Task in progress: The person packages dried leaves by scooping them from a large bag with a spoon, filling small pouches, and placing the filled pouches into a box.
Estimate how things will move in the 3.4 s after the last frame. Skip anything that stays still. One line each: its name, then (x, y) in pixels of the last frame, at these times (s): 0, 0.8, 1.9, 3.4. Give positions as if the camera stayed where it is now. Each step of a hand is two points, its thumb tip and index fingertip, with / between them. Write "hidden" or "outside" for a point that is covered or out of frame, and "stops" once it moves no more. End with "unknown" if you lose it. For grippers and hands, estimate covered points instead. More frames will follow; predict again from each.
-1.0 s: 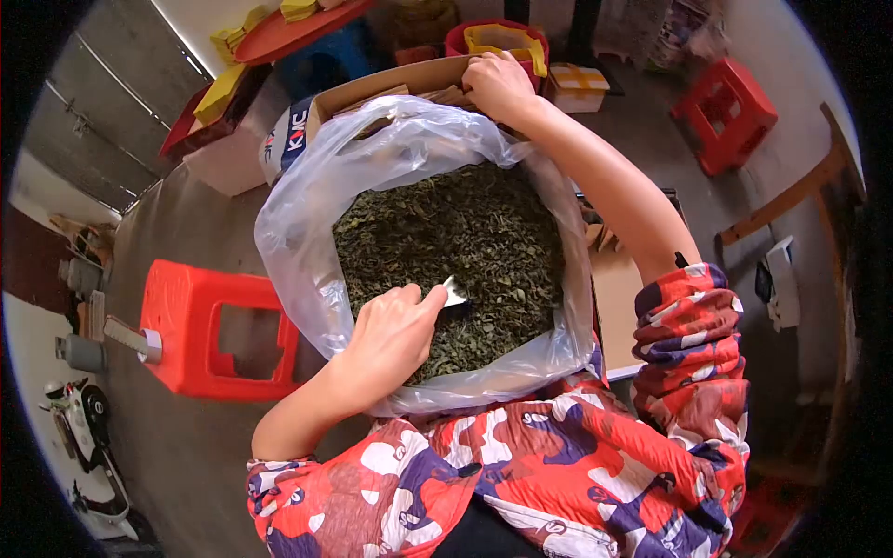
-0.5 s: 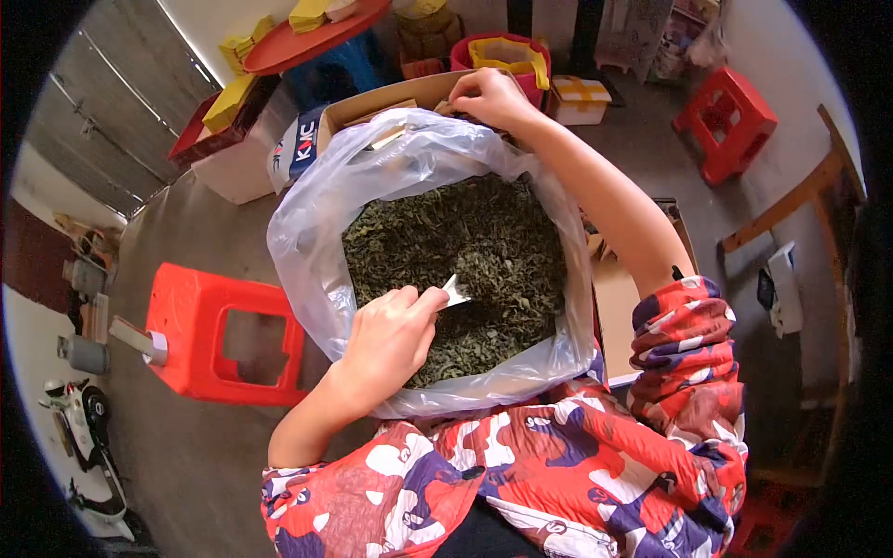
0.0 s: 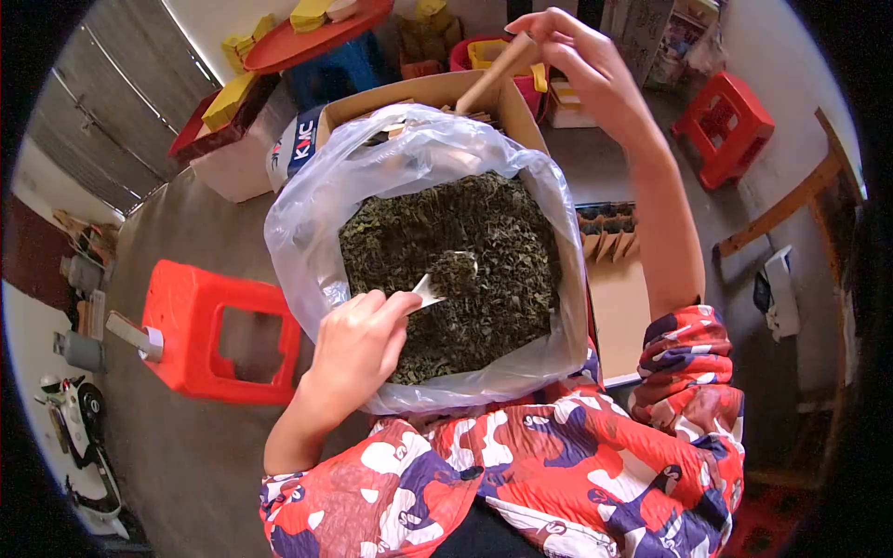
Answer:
metal scoop spoon: (430, 290) (386, 318) hidden (440, 309)
small brown paper pouch: (495, 73) (469, 282) (474, 302) (497, 273)
left hand: (401, 323)/(412, 305) (348, 358)/(364, 333) (396, 312)/(390, 300) (412, 324)/(407, 318)
right hand: (546, 44)/(537, 48) (464, 295)/(453, 269) (455, 317)/(439, 294) (500, 303)/(481, 251)

